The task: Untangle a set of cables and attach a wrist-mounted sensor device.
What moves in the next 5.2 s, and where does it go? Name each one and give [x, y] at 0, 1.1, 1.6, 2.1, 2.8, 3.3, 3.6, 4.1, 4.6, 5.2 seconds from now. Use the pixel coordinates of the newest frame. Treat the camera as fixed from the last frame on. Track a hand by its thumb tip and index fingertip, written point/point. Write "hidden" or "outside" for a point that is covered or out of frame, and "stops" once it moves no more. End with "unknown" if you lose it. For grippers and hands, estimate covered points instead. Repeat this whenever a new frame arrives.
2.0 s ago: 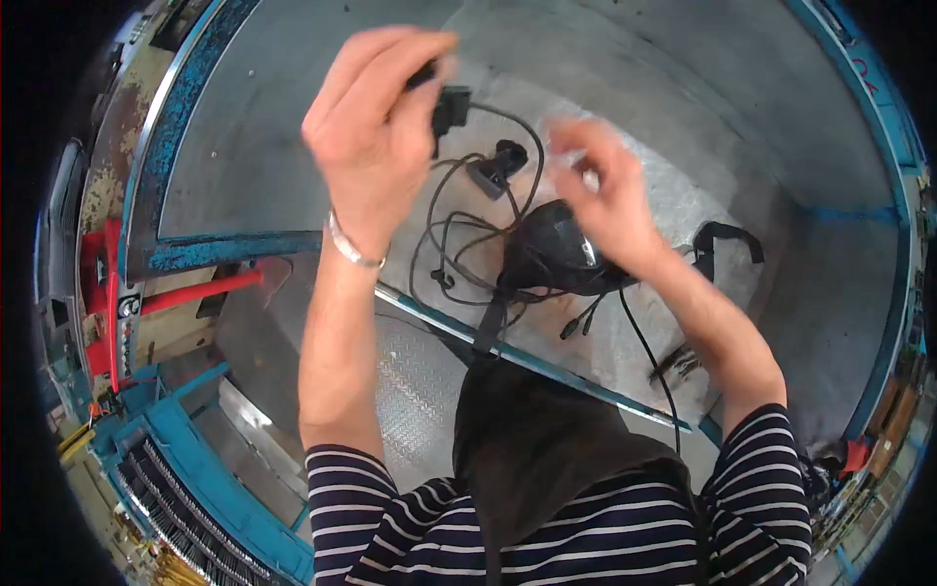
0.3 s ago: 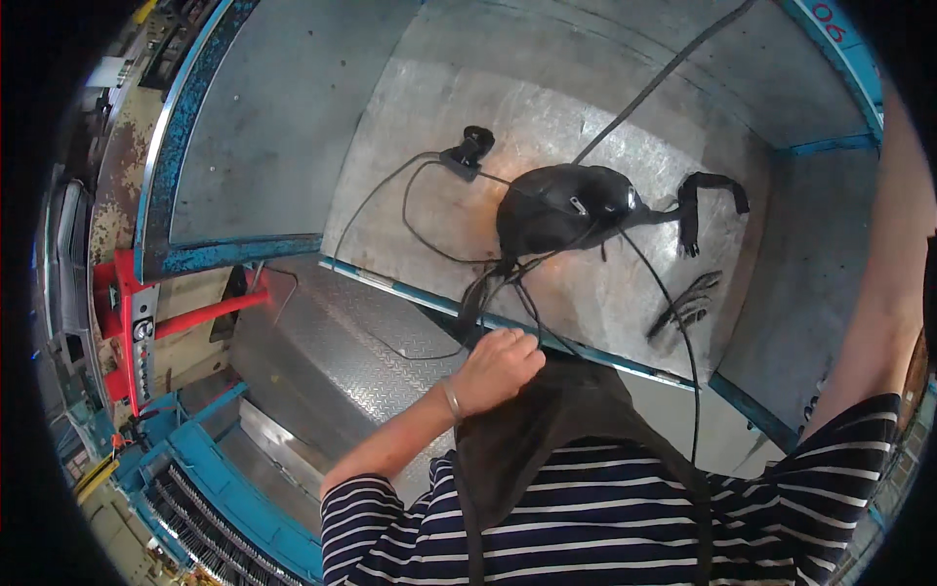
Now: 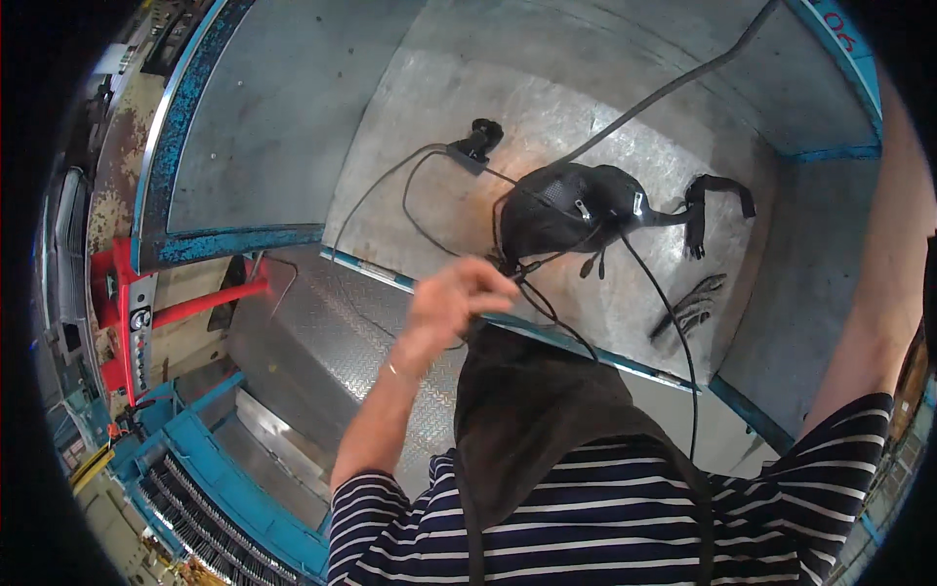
black wrist sensor with strap: hidden [484, 280] [514, 205] [524, 199] [614, 77] [439, 212] [432, 297] [381, 351] [462, 337] [469, 320]
black zippered waist bag: [568, 208] [568, 208] [568, 208] [569, 201] [561, 220] [593, 209] [570, 217] stops
long black sensor cable: [666, 91] [547, 353] [572, 271] [544, 263] [575, 316] [383, 400] [407, 386] [447, 281] [484, 276] [508, 281]
left hand: [478, 298]/[494, 273] [459, 276]/[466, 270] [470, 277]/[482, 265] [499, 325]/[508, 322] [483, 358]/[495, 339] [499, 394]/[502, 365] [444, 439]/[437, 415] [404, 355]/[391, 342] [476, 344]/[464, 323] [483, 331]/[473, 309]

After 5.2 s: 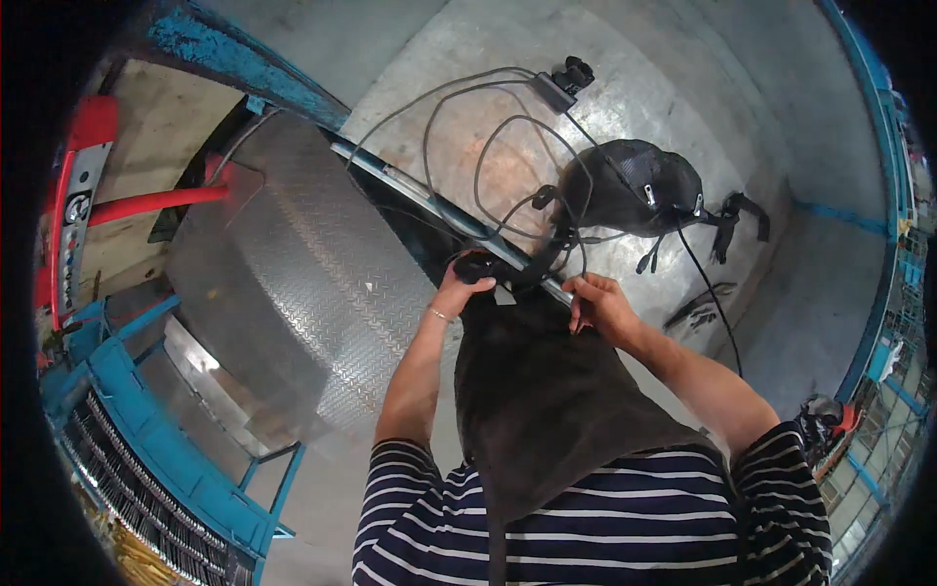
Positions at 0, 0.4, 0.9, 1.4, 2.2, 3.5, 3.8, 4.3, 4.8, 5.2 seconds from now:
black wrist sensor with strap: [476, 268] [492, 283] [534, 316] [437, 274] [251, 363] [566, 288] [567, 299] [494, 279] [517, 295] [545, 304]
long black sensor cable: [549, 234] [562, 236] [571, 259] [577, 256] [508, 256] [569, 263] [577, 271] [597, 281] [650, 273] [647, 278]
left hand: [492, 284]/[482, 258] [515, 306]/[513, 273] [538, 339]/[538, 305] [445, 302]/[459, 282] [287, 401]/[257, 314] [560, 314]/[566, 272] [567, 336]/[580, 301] [499, 303]/[499, 264] [521, 322]/[525, 280] [557, 324]/[557, 287]
right hand: [576, 279]/[565, 291] [574, 276]/[565, 277] [575, 278]/[572, 286] [593, 280]/[598, 291] [588, 242]/[577, 245] [565, 327]/[582, 269] [568, 330]/[567, 281] [584, 298]/[571, 276] [645, 242]/[612, 269] [642, 252]/[606, 274]

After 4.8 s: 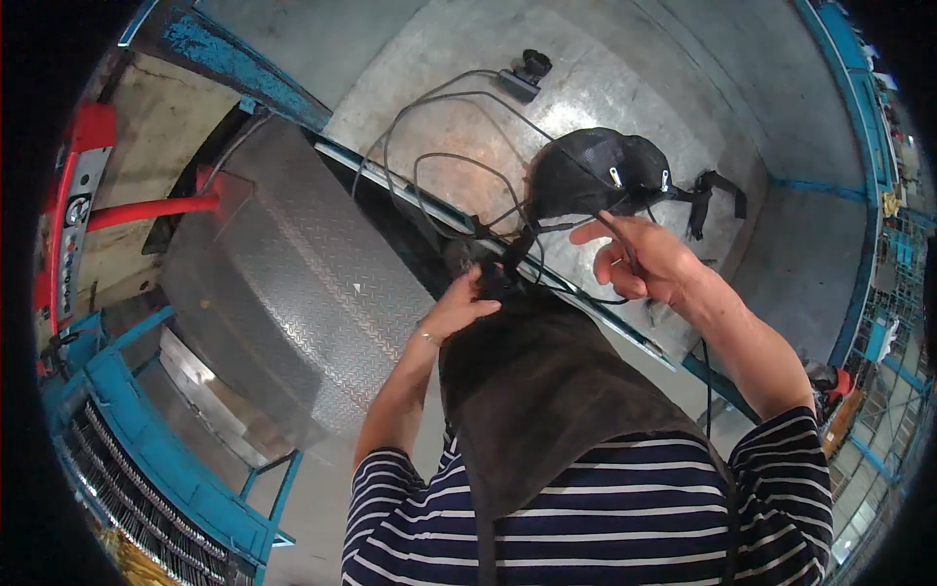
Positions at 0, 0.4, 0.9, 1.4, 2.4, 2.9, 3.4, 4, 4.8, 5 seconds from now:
black wrist sensor with strap: [493, 281] [522, 288] [523, 290] [555, 273] hidden hidden [909, 168] [485, 147] hidden hidden
long black sensor cable: [615, 242] [609, 244] [571, 255] [559, 252] [609, 234] [632, 226] [690, 160] [610, 92] outside [749, 74]
left hand: [499, 307]/[501, 266] [536, 308]/[533, 272] [523, 298]/[541, 289] [563, 294]/[582, 298] [448, 225]/[437, 230] [464, 167]/[454, 157] [425, 180]/[436, 173] [435, 280]/[451, 276] [366, 257]/[355, 228] [437, 227]/[439, 204]
right hand: [606, 212]/[577, 241] [602, 219]/[569, 243] [569, 286]/[557, 267] [552, 293]/[541, 258] unknown

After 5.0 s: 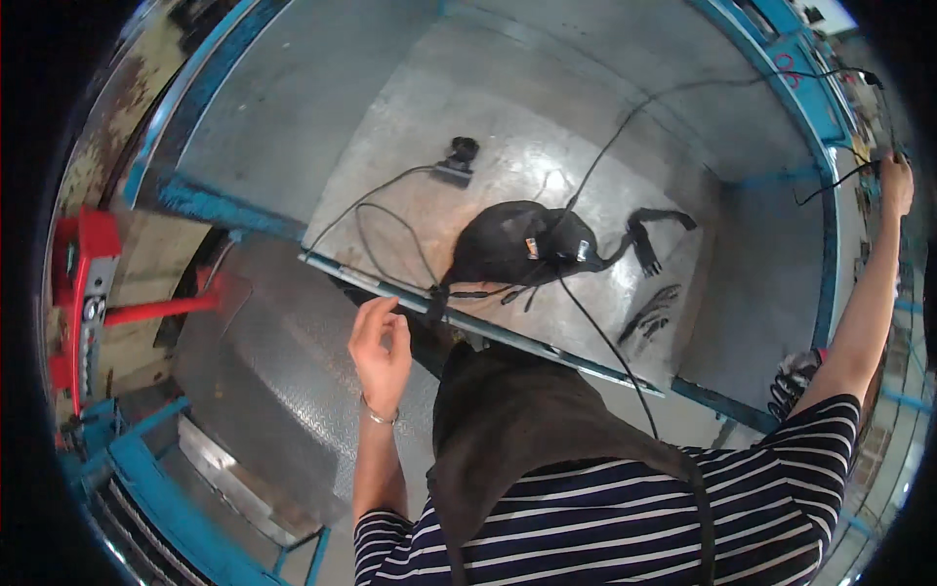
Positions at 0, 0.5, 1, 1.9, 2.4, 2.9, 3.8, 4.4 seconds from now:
black wrist sensor with strap: [896, 157] [712, 223] [660, 297] [657, 315] stops
black zippered waist bag: [523, 243] [523, 243] [523, 243] [523, 243] [523, 243] [523, 243] [523, 243] [548, 246]
long black sensor cable: [674, 89] [629, 108] [614, 132] [656, 147] [626, 165] [604, 231] [618, 218] [588, 201]
left hand: [401, 319]/[399, 300] [509, 250]/[503, 236] [540, 193]/[534, 192] [620, 228]/[615, 225] [610, 253]/[611, 254] [602, 211]/[603, 216] [581, 198]/[568, 224] [561, 180]/[559, 205]
right hand: [884, 142]/[889, 142] [708, 245]/[708, 244] [663, 310]/[662, 309] [634, 207]/[626, 218] [653, 150]/[645, 142] [618, 235]/[604, 192] [656, 211]/[656, 207] [606, 244]/[606, 230]

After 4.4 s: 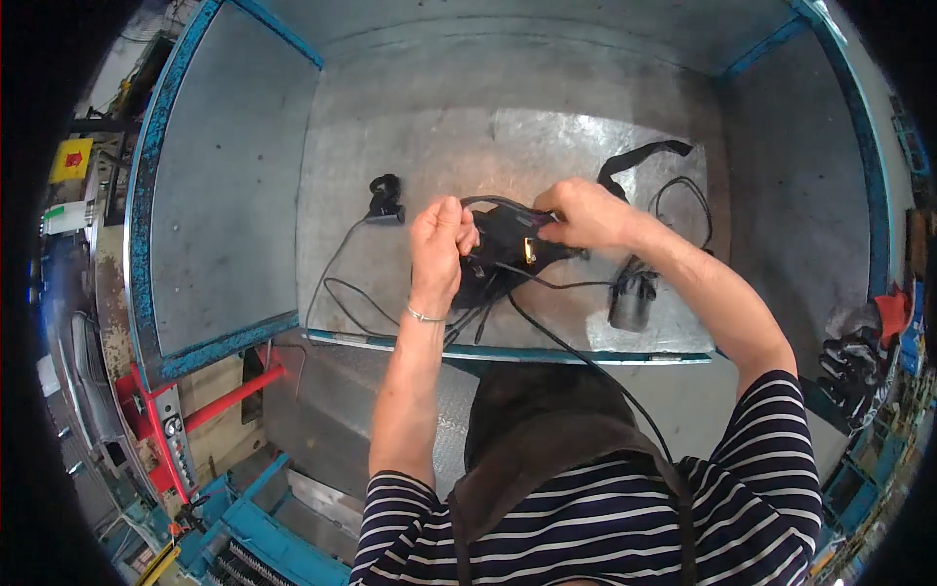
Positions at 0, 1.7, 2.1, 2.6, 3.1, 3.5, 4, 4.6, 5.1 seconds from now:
black zippered waist bag: [501, 252] [482, 262] [472, 264] [479, 254] stops
long black sensor cable: [498, 202] [453, 178] [433, 218] [428, 250] [440, 266] [449, 269] [467, 263] [485, 263] [489, 268]
left hand: [451, 198]/[467, 223] [430, 202]/[437, 190] [417, 245]/[414, 244] [418, 275]/[407, 280] [421, 284]/[414, 286] [432, 287]/[429, 284] [475, 281]/[462, 258] [480, 285]/[464, 268] [478, 283]/[464, 280]
right hand: [548, 236]/[548, 215] [480, 244]/[458, 231] [483, 234]/[471, 225] [476, 256]/[451, 231] [473, 253]/[453, 241] [469, 257]/[458, 254] [482, 253]/[474, 250] [491, 248]/[487, 245] [495, 251]/[492, 250]

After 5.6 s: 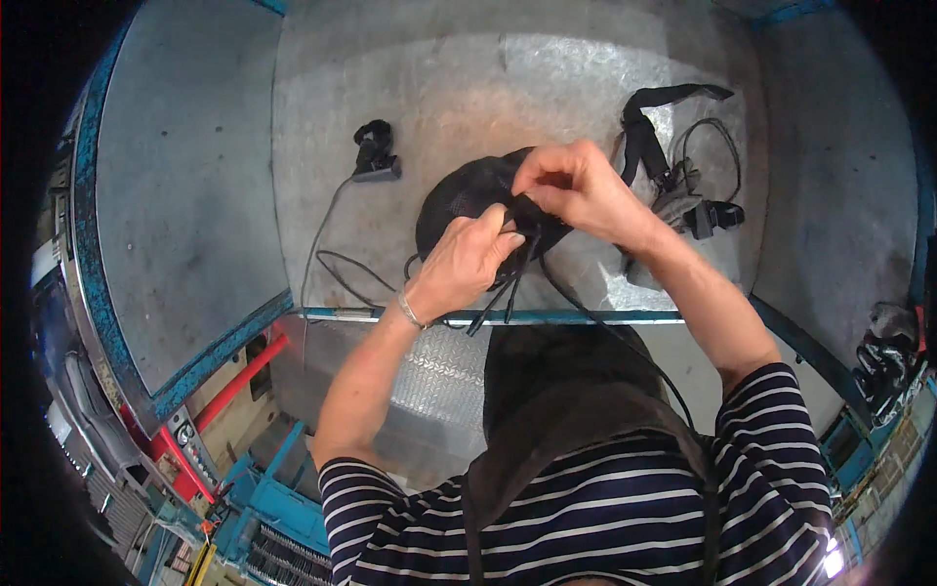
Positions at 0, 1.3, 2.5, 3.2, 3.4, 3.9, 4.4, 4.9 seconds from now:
black wrist sensor with strap: [713, 217] [713, 217] [713, 217] [713, 217] [713, 217] [707, 185] [707, 193] [686, 168]
long black sensor cable: [523, 217] [554, 205] [579, 215] [476, 139] stops
left hand: [520, 239]/[502, 228] [570, 213]/[569, 175] [574, 234]/[583, 199] [421, 202]/[402, 161] [362, 277]/[372, 275] [503, 384]/[506, 380] [479, 400]/[480, 397] [464, 357]/[455, 352]
right hand: [533, 195]/[524, 195] [589, 209]/[571, 183] [602, 217]/[623, 213] [668, 157]/[676, 155] [730, 180]/[732, 176] [697, 208]/[683, 187] [715, 185]/[701, 168] [523, 166]/[534, 119]

